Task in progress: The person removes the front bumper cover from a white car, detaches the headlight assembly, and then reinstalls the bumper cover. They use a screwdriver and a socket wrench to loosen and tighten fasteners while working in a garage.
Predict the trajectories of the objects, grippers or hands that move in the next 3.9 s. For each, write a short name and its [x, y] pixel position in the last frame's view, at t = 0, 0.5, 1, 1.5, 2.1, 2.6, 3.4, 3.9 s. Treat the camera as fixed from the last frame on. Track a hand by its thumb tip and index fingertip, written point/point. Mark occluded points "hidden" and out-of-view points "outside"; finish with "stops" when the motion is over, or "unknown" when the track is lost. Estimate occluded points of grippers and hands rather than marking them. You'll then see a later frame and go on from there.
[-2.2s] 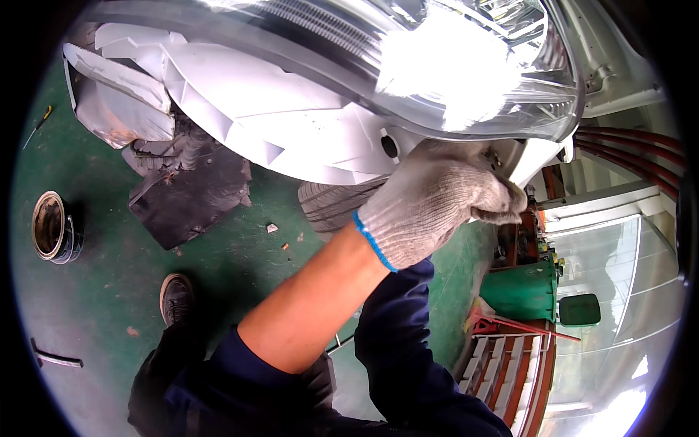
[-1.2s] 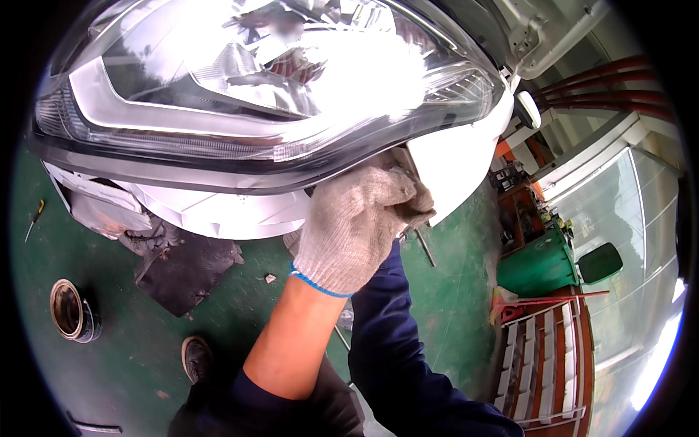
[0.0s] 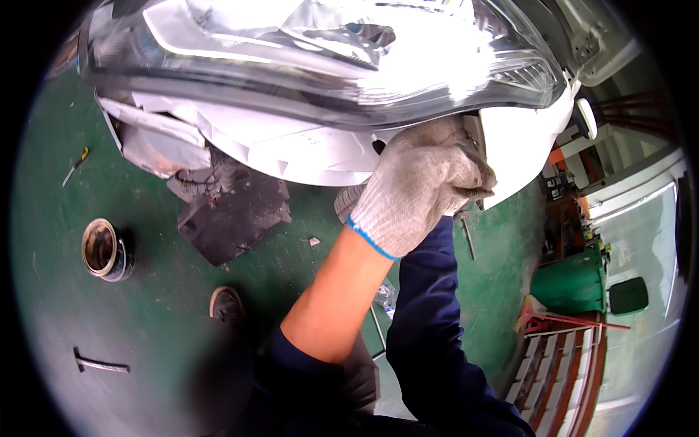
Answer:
left hand: [470, 174]/[485, 151] [459, 160]/[475, 115] [456, 127]/[465, 127] [445, 122]/[453, 127] [449, 129]/[457, 118] [444, 136]/[456, 115] [425, 110]/[436, 121] [442, 131]/[445, 148]
right hand: [462, 165]/[446, 140] [461, 164]/[450, 141] [454, 157]/[448, 138] [502, 172]/[526, 146] [511, 158]/[529, 110] [501, 157]/[532, 113] [427, 312]/[434, 296] [356, 374]/[360, 368]

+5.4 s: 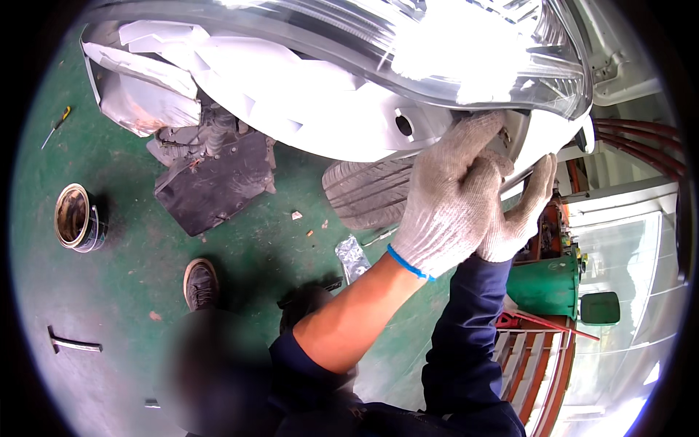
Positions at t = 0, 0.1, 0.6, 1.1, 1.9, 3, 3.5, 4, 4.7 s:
T-handle socket wrench: [355, 304] [355, 304] [355, 304] [355, 304] [355, 304] [355, 304] [341, 290] [373, 320] [461, 254]
left hand: [493, 165]/[496, 121] [488, 162]/[496, 121] [472, 160]/[486, 124] [450, 131]/[456, 106] [462, 143]/[481, 108] unknown
right hand: [488, 178]/[553, 162] [481, 179]/[547, 156] [481, 177]/[544, 159] [442, 195]/[448, 172] [464, 132]/[461, 135] [351, 334]/[353, 332] [346, 319]/[350, 311] [401, 332]/[383, 326] [478, 324]/[462, 299]

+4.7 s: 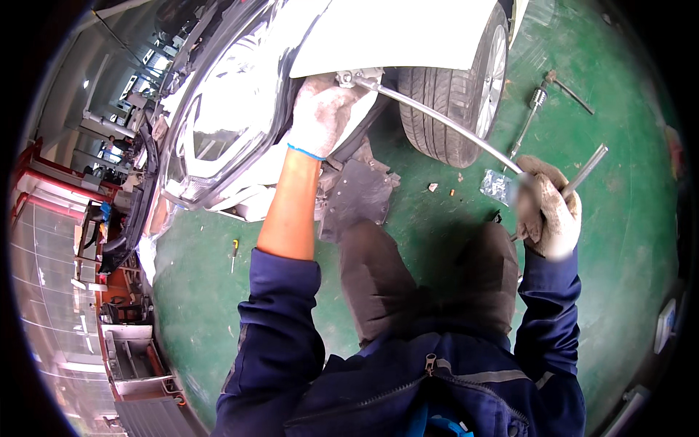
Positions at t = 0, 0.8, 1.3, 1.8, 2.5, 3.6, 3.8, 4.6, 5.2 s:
T-handle socket wrench: [459, 129] [450, 120] [458, 120] [459, 114] [467, 126] [496, 131] [488, 121] [479, 111] [479, 108]
right hand: [545, 175]/[523, 160] [552, 160]/[506, 160] [528, 171]/[515, 131] [551, 155]/[534, 118] [546, 179]/[561, 125] [559, 187]/[553, 168] [546, 178]/[538, 159] [553, 159]/[552, 122] [557, 146]/[556, 117]

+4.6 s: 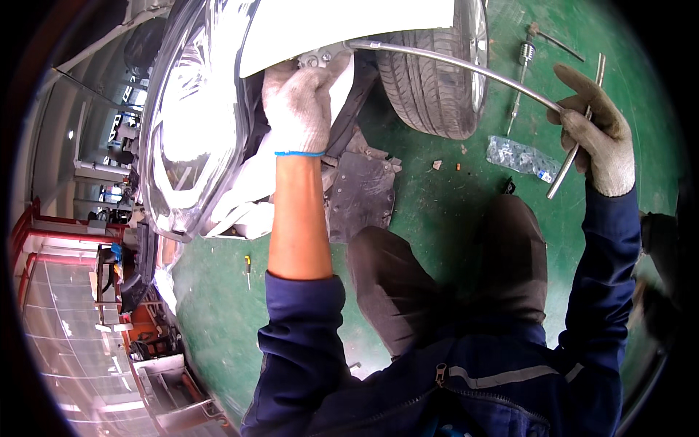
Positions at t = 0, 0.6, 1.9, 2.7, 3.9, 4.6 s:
T-handle socket wrench: [475, 68] [474, 65] [468, 69] [429, 244] [423, 217] [423, 217]
left hand: [321, 68]/[305, 33] [322, 71]/[301, 29] [318, 68]/[309, 36] [295, 68]/[290, 48] [334, 74]/[294, 38] [316, 86]/[296, 33]
right hand: [568, 114]/[557, 72] [569, 99]/[558, 65] [555, 117]/[535, 82] [448, 224]/[455, 228] [416, 28]/[414, 23] [408, 26]/[403, 25]

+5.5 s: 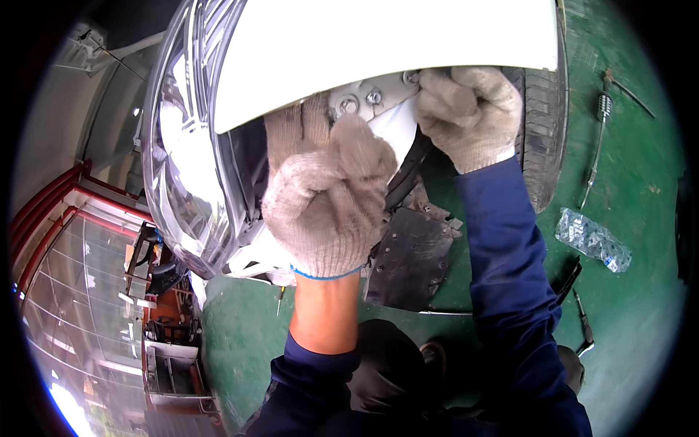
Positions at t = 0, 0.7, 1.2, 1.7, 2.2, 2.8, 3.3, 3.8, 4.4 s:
T-handle socket wrench: [452, 314] [452, 314] [452, 314] [459, 326] [456, 328] [474, 327] [464, 323] stops
left hand: [336, 167]/[324, 85] [266, 142]/[261, 105] unknown
right hand: [475, 68]/[476, 82] [420, 71]/[416, 67] [521, 291]/[519, 283] [485, 329]/[482, 324] [483, 328]/[482, 324] [511, 331]/[510, 325] [608, 308]/[611, 303] [544, 292]/[541, 286] [506, 310]/[506, 302]

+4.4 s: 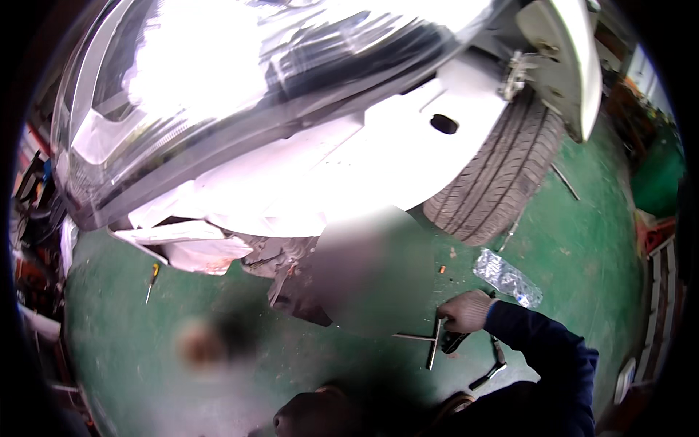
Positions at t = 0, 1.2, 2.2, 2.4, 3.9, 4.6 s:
metal body hammer: hidden [509, 227] [479, 197] [484, 196] [529, 229] [520, 228]
left hand: [253, 427]/[247, 427] [498, 322]/[491, 297] [532, 140]/[515, 146] [537, 139]/[521, 144] [587, 114]/[587, 142] [578, 109]/[582, 135]
right hand: [449, 326]/[445, 319] [450, 354]/[442, 320] [499, 342]/[482, 310] [504, 342]/[489, 309] [551, 424]/[503, 346] [594, 415]/[501, 391]

